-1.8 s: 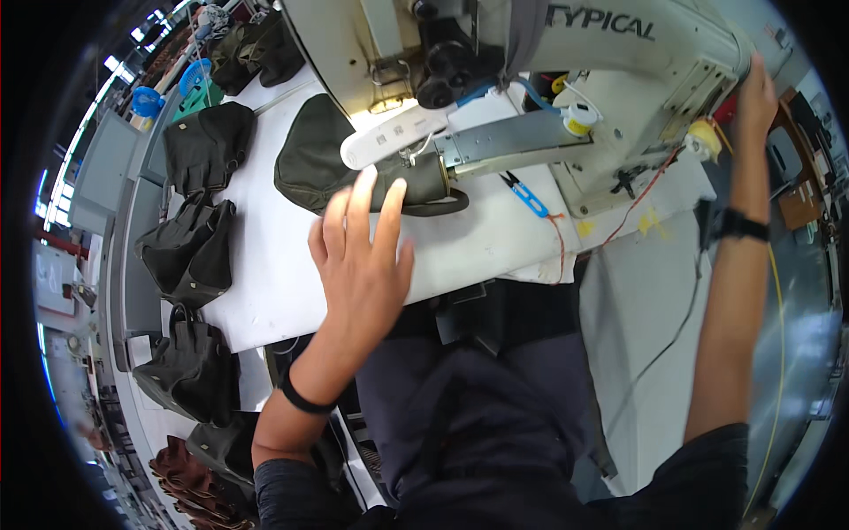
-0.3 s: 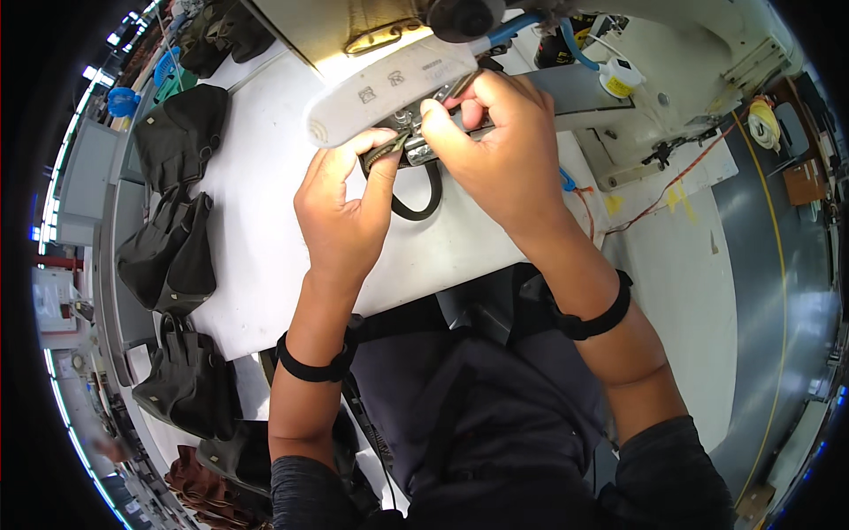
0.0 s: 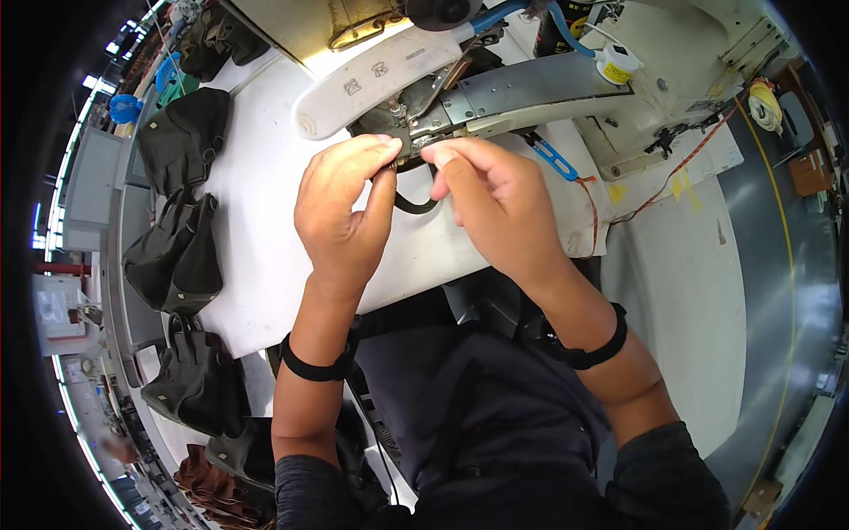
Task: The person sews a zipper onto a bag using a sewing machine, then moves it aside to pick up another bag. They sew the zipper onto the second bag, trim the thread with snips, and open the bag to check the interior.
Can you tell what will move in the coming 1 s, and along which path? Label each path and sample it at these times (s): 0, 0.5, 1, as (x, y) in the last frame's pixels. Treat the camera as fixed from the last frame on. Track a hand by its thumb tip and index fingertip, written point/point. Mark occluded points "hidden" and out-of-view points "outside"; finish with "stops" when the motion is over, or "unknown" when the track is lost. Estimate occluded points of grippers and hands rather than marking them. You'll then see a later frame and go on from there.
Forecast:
olive green zippered handbag: (387, 130) (394, 141) (403, 141)
right hand: (447, 154)/(430, 152) (418, 153)/(410, 171) (419, 153)/(416, 170)

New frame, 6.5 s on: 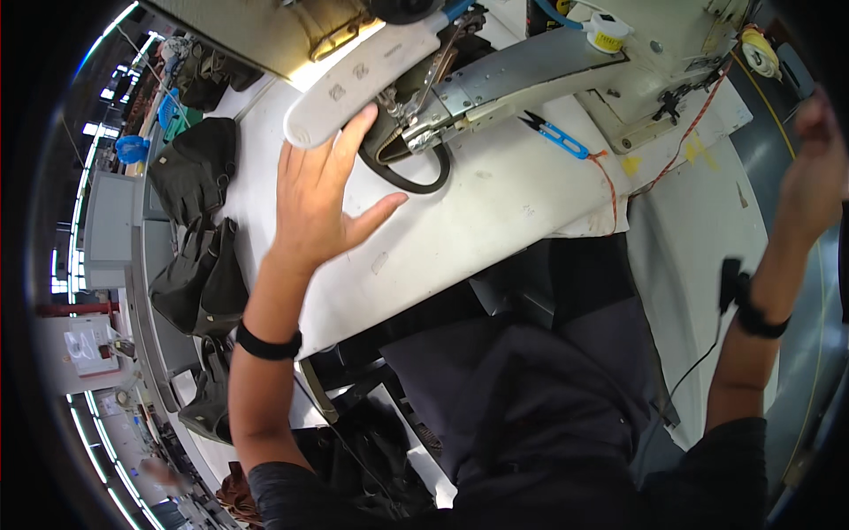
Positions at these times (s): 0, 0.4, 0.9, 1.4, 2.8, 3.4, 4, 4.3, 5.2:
olive green zippered handbag: (374, 139) (374, 143) (309, 176) (311, 169) (390, 288) (388, 277) (381, 267) (376, 247) (401, 261)
left hand: (388, 185)/(371, 118) (353, 139)/(365, 89) (355, 220)/(357, 151) (216, 204)/(231, 169) (382, 145)/(393, 136) (381, 126)/(392, 114) (373, 116)/(387, 111) (376, 101)/(387, 100) (353, 258)/(337, 230)

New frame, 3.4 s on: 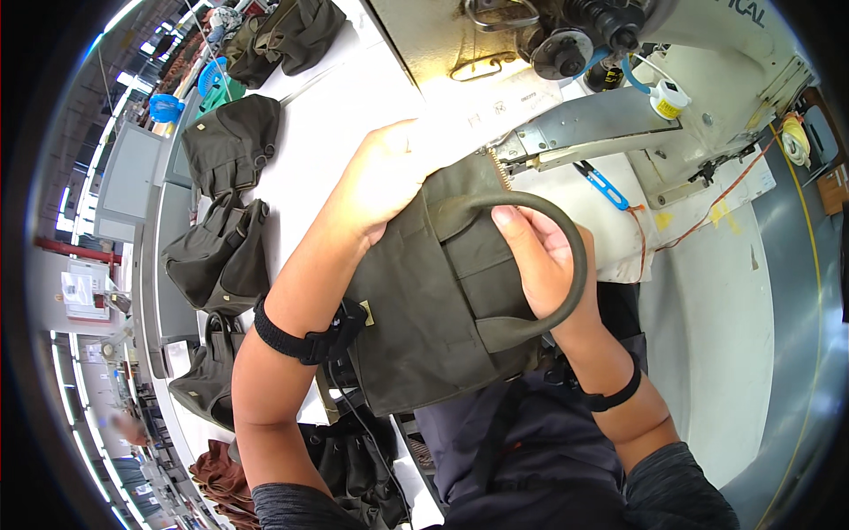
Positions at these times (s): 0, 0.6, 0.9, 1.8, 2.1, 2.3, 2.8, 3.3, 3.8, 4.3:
olive green zippered handbag: (435, 291) (428, 280) (423, 259) (449, 277) (450, 293) (453, 288) (453, 282) (463, 271) (447, 257) (454, 265)
left hand: (456, 141)/(465, 130) (447, 128)/(459, 126) (451, 113)/(459, 114) (415, 270)/(406, 239) (511, 344)/(519, 330) (494, 326)/(502, 325) (496, 327)/(502, 330) (500, 337)/(510, 327) (479, 315)/(513, 256) (519, 352)/(491, 275)
right hand: (500, 212)/(500, 230) (512, 230)/(518, 254) (508, 206)/(513, 234) (549, 297)/(543, 299) (539, 295)/(536, 314) (535, 294)/(524, 317) (521, 314)/(521, 333) (517, 309)/(518, 334) (523, 303)/(529, 335) (524, 308)/(540, 346)

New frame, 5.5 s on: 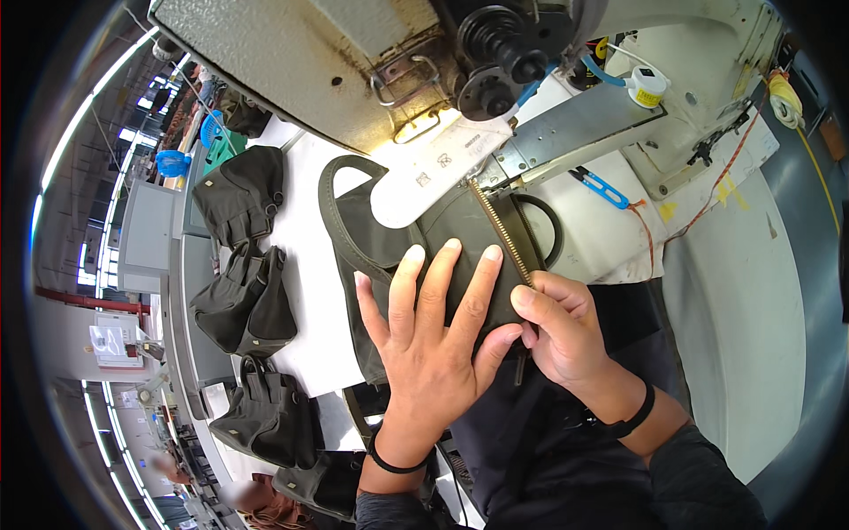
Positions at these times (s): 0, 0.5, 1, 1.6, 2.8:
olive green zippered handbag: (431, 258) (420, 248) (397, 236) (383, 218) (375, 201)
right hand: (516, 288)/(534, 326) (506, 265)/(528, 304) (486, 228)/(502, 265) (483, 198)/(481, 220) (483, 193)/(471, 212)

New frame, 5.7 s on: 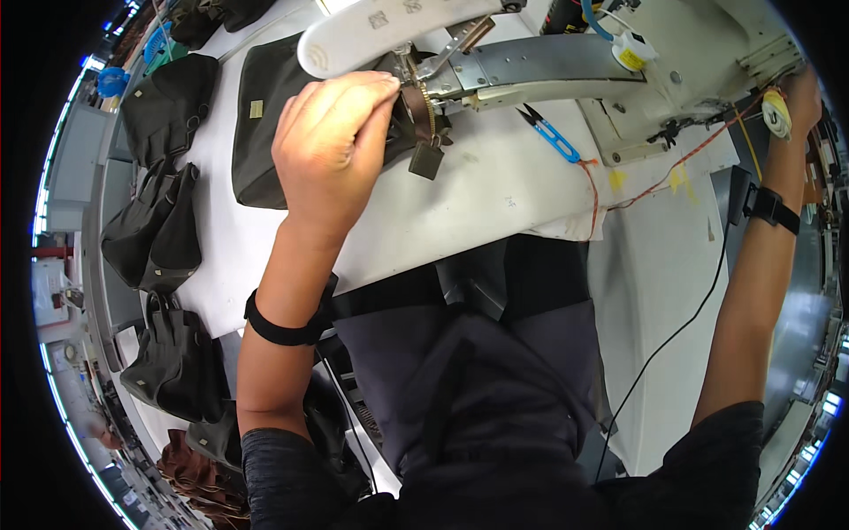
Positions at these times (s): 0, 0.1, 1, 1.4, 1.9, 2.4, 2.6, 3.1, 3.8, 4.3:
olive green zippered handbag: (305, 119) (305, 121) (311, 117) (264, 152) (295, 115) (322, 134) (316, 145) (357, 235) (395, 254) (388, 253)
left hand: (386, 96)/(390, 89) (383, 96)/(388, 87) (392, 92)/(397, 87) (357, 129)/(362, 119) (363, 85)/(382, 72) (390, 73)/(417, 61) (384, 66)/(392, 58) (385, 96)/(390, 101) (404, 121)/(413, 120) (404, 132)/(408, 117)

